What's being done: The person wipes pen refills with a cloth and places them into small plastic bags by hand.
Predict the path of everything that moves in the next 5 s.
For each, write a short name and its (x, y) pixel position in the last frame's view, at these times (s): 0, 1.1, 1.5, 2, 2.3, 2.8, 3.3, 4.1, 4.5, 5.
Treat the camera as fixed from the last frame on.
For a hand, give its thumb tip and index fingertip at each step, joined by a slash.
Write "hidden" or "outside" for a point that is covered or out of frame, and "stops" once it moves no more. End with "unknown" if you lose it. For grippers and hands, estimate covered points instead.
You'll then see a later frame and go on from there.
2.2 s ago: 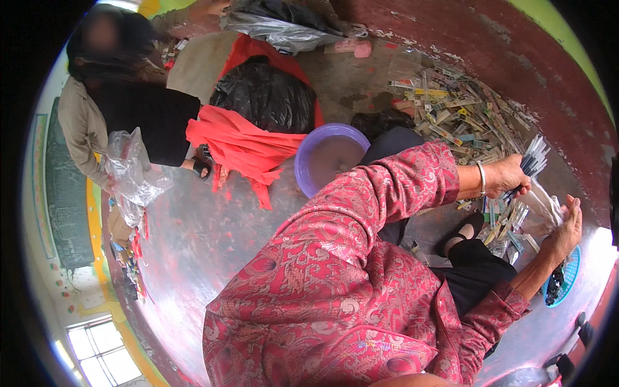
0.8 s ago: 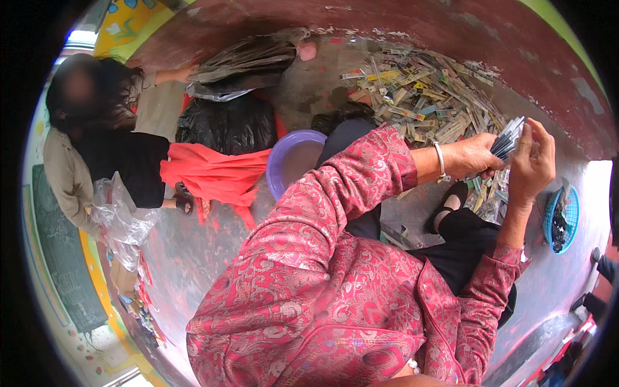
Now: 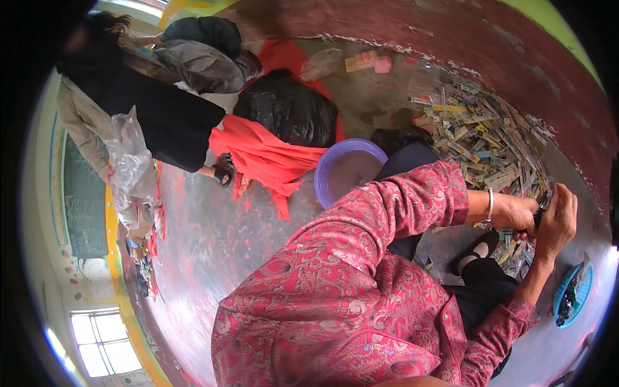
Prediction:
bundle of black pen refills: (540, 213) (535, 203) (535, 212) (542, 223) (532, 216) (536, 211) (526, 215) (530, 214) (535, 221) (526, 217)
white wiping cloth: hidden hidden (583, 237) (578, 239) (567, 205) (542, 247) (538, 246) (563, 238) (573, 235) (566, 219)
left hand: (534, 239)/(534, 241) (532, 222)/(533, 223) (536, 225)/(534, 229) (539, 232)/(543, 237) (539, 229)/(543, 234) (544, 209)/(550, 223) (550, 194)/(540, 234) (536, 222)/(532, 226) (536, 233)/(534, 237) (539, 218)/(539, 224)
right hand: (558, 190)/(560, 185) (560, 179)/(564, 170) (567, 186)/(572, 184) (602, 225)/(601, 219) (587, 195)/(584, 192) (565, 210)/(547, 184) (546, 194)/(542, 195) (556, 183)/(558, 179) (602, 223)/(599, 219) (597, 209)/(589, 210)

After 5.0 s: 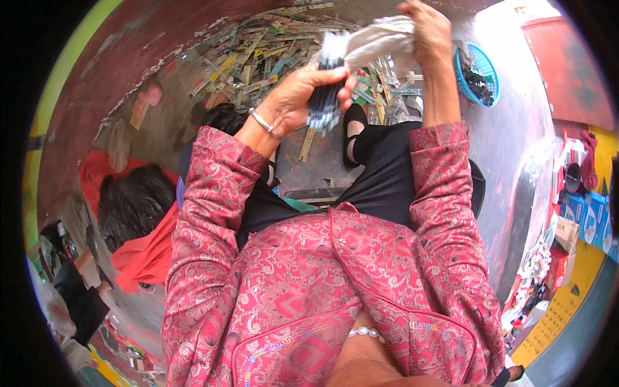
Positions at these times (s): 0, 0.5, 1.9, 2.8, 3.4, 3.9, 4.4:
bundle of black pen refills: (328, 82) (300, 53) (309, 64) hidden hidden hidden (334, 66)
white wiping cloth: (383, 38) (334, 110) (361, 91) (347, 34) hidden hidden hidden
left hand: (341, 69)/(349, 72) (295, 36)/(307, 41) (289, 66)/(286, 55) (352, 97)/(351, 97) (362, 95)/(351, 97) (362, 97)/(352, 100) (359, 90)/(349, 91)
right hand: outside/(401, 7) (294, 81)/(318, 81) (352, 18)/(330, 52) (309, 56)/(313, 50) (318, 52)/(317, 45) (329, 51)/(319, 44) (333, 39)/(318, 29)

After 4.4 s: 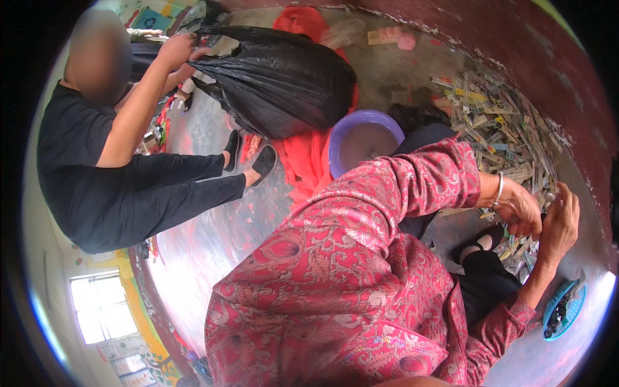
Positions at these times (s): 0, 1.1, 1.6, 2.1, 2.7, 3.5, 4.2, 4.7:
bundle of black pen refills: (544, 213) (550, 235) (539, 236) (558, 203) (555, 195) (559, 204) (556, 212) (556, 219)
white wiping cloth: hidden hidden hidden hidden (535, 238) (536, 242) (540, 250) (537, 249)
left hand: (534, 242)/(531, 234) (535, 255)/(530, 249) (530, 254)/(525, 247) (555, 216)/(543, 222) (551, 213)/(544, 221) (546, 229)/(544, 223) (548, 233)/(540, 234) (548, 234)/(541, 240)

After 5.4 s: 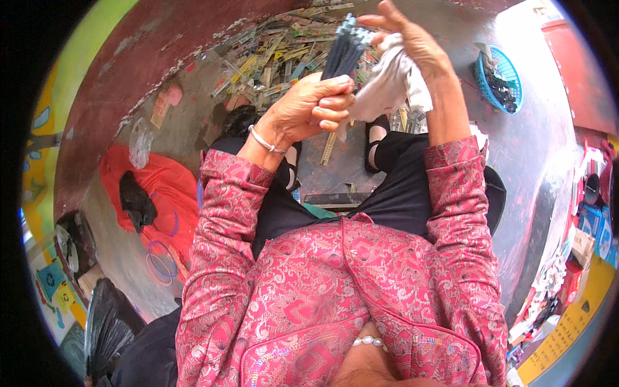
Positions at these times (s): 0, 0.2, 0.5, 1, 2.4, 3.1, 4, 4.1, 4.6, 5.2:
bundle of black pen refills: (342, 56) (346, 62) (350, 72) (363, 81) (327, 54) (356, 67) (314, 63) (315, 61) (319, 69) (290, 31)
white wiping cloth: (391, 82) (385, 71) (391, 72) (398, 86) (365, 100) (374, 100) (430, 58) (438, 61) (353, 43) (369, 40)
left hand: (347, 76)/(349, 90) (349, 79)/(349, 92) (355, 93)/(342, 105) (354, 105)/(357, 119) (326, 64)/(322, 90) (359, 90)/(359, 103) (320, 66)/(327, 73) (319, 64)/(326, 71) (326, 54)/(330, 58) (296, 44)/(300, 51)
right hand: (382, 7)/(370, 20) (378, 10)/(378, 13) outside (364, 7)/(359, 11) (342, 45)/(305, 52) (346, 50)/(346, 52) (475, 5)/(468, 10) (474, 11)/(466, 15) (335, 32)/(324, 24) (394, 19)/(391, 14)

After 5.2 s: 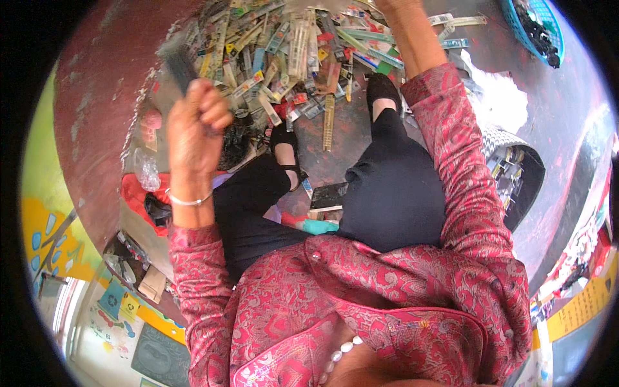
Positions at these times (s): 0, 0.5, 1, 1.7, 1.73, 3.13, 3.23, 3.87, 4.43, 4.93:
bundle of black pen refills: (184, 73) (146, 103) (152, 96) (175, 82) (171, 88) (121, 191) (124, 181) (218, 116) (163, 89) (151, 92)
white wiping cloth: (324, 5) hidden hidden (329, 14) (329, 16) (328, 37) stops
small clear plastic bag with black header: hidden hidden hidden hidden hidden (248, 78) (232, 64) (311, 151) (309, 89) (253, 98)
left hand: (201, 83)/(214, 88) (149, 100)/(157, 99) (159, 106)/(166, 107) (177, 100)/(185, 104) (172, 105)/(179, 109) (121, 183)/(129, 184) (123, 173)/(133, 171) (301, 169)/(275, 156) (233, 92)/(217, 103) (202, 68)/(197, 70)
right hand: outside outside (309, 21)/(305, 14) (333, 61)/(328, 44) (335, 64)/(329, 48) (247, 77)/(245, 72) (222, 48)/(221, 44) (377, 28)/(316, 10) (291, 82)/(310, 73) (268, 126)/(286, 107)

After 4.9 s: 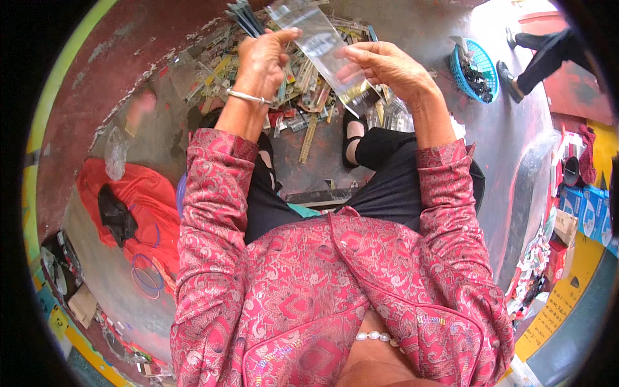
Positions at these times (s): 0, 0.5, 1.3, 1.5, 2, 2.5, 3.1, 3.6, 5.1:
bundle of black pen refills: (250, 24) (230, 24) (218, 27) (219, 10) (263, 21) (280, 13) (279, 16) (282, 21) (284, 28)
small clear plastic bag with black header: (324, 53) (311, 39) (304, 7) (302, 22) (361, 24) (368, 33) (363, 33) (365, 35) (358, 27)
left hand: (295, 30)/(287, 30) (278, 26)/(257, 32) (236, 9)/(248, 21) (232, 7)/(246, 17) (284, 26)/(287, 31) (298, 33)/(305, 36) (306, 44)/(301, 37) (311, 46)/(298, 44) (330, 49)/(321, 49)
right hand: (349, 53)/(342, 62) (347, 65)/(345, 65) (378, 41)/(374, 34) (381, 41)/(374, 32) (419, 24)/(420, 17) (422, 26)/(423, 24) (421, 18)/(421, 18) (420, 16)/(418, 16) (364, 18)/(332, 17)

